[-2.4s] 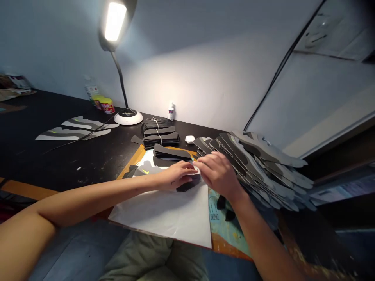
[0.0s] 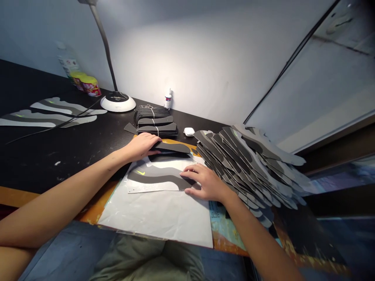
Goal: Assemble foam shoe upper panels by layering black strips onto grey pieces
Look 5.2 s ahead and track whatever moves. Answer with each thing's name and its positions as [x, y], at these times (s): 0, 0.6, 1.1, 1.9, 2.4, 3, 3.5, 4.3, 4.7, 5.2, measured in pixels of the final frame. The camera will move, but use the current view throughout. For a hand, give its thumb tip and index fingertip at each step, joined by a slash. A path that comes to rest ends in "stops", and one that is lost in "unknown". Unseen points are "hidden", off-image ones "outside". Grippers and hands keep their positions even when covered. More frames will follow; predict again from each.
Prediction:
black foam strip: hidden hidden hidden [176, 156] [174, 159] [180, 179] [157, 183] [151, 186] [154, 188] [155, 187]
left hand: [162, 152]/[161, 144] [160, 145]/[159, 137] [163, 154]/[164, 145] [166, 153]/[161, 155] [166, 161]/[162, 161] [172, 176]/[170, 179] [146, 176]/[148, 176] [138, 183]/[135, 179] [141, 186]/[137, 183] [142, 186]/[139, 183]
right hand: [185, 190]/[180, 177] [184, 191]/[179, 176] [184, 191]/[179, 176] [184, 191]/[180, 177] [183, 188]/[180, 177] [182, 175]/[178, 169] [163, 177]/[166, 175] [160, 185]/[162, 186] [164, 182]/[165, 185] [164, 180]/[165, 184]

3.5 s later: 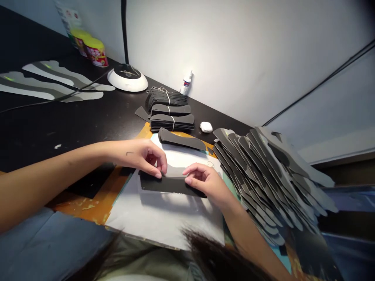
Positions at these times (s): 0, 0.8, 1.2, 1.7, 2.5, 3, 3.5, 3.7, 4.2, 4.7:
black foam strip: [173, 185] [166, 187] [168, 188] [169, 187] stops
left hand: [162, 177]/[164, 175] [152, 182]/[148, 176] [154, 185]/[149, 180] [155, 184]/[151, 180] [153, 184]/[151, 181] [153, 183]/[151, 180] [153, 183]/[152, 181] [150, 180]/[152, 179] [145, 177]/[144, 176] [145, 176]/[145, 177]
right hand: [182, 180]/[182, 176] [175, 186]/[177, 187] [179, 183]/[180, 186] [179, 180]/[179, 184] [180, 184]/[179, 180] [179, 184]/[179, 182] stops

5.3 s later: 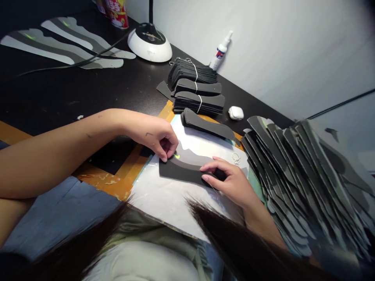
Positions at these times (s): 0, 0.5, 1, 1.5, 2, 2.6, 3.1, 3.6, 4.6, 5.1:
left hand: [165, 160]/[165, 159] [165, 160]/[165, 160] [165, 160]/[166, 160] [166, 153]/[166, 155] [165, 156]/[165, 155] [163, 168]/[168, 171] [166, 170]/[174, 167] [168, 170]/[180, 165] [171, 172]/[177, 166] [169, 177]/[171, 175]

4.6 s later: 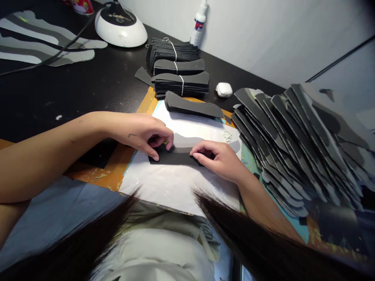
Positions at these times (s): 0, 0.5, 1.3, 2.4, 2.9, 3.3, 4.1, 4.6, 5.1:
left hand: [160, 158]/[166, 152] [158, 164]/[161, 162] [158, 163]/[169, 159] [169, 151]/[175, 151] [167, 154]/[173, 153] [166, 156]/[176, 152] [158, 156]/[175, 153] [159, 157]/[173, 154] [164, 162]/[173, 155]

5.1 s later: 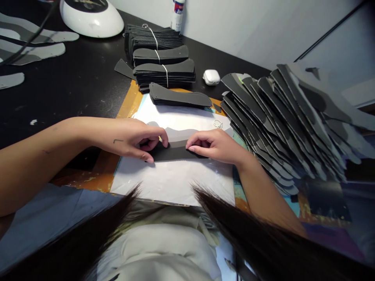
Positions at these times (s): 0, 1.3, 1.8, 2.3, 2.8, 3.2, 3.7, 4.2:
left hand: [154, 158]/[164, 150] [159, 159]/[155, 154] [156, 157]/[154, 154] [159, 157]/[154, 155] [175, 154]/[161, 153] [173, 153]/[181, 150] [170, 152]/[189, 152] [170, 150]/[187, 152]

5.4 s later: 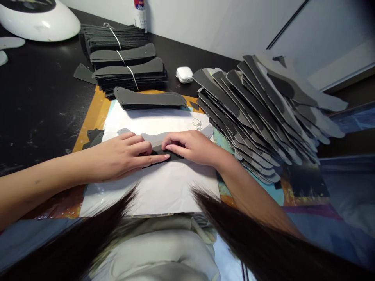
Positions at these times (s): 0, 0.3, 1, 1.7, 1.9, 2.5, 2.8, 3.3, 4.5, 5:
left hand: [146, 160]/[168, 155] [145, 158]/[168, 156] [144, 158]/[167, 156] [143, 155]/[168, 157] [142, 155]/[167, 157] [139, 156]/[167, 157] [139, 154]/[168, 157] [141, 156]/[167, 155] [148, 162]/[169, 149] [142, 147]/[161, 144]
right hand: [168, 147]/[164, 151] [169, 148]/[164, 151] [171, 149]/[164, 150] [172, 149]/[163, 150] [171, 149]/[163, 151] [177, 150]/[170, 145] [179, 152]/[169, 145] [182, 158]/[171, 146] [168, 159]/[170, 145] [166, 155]/[169, 146]

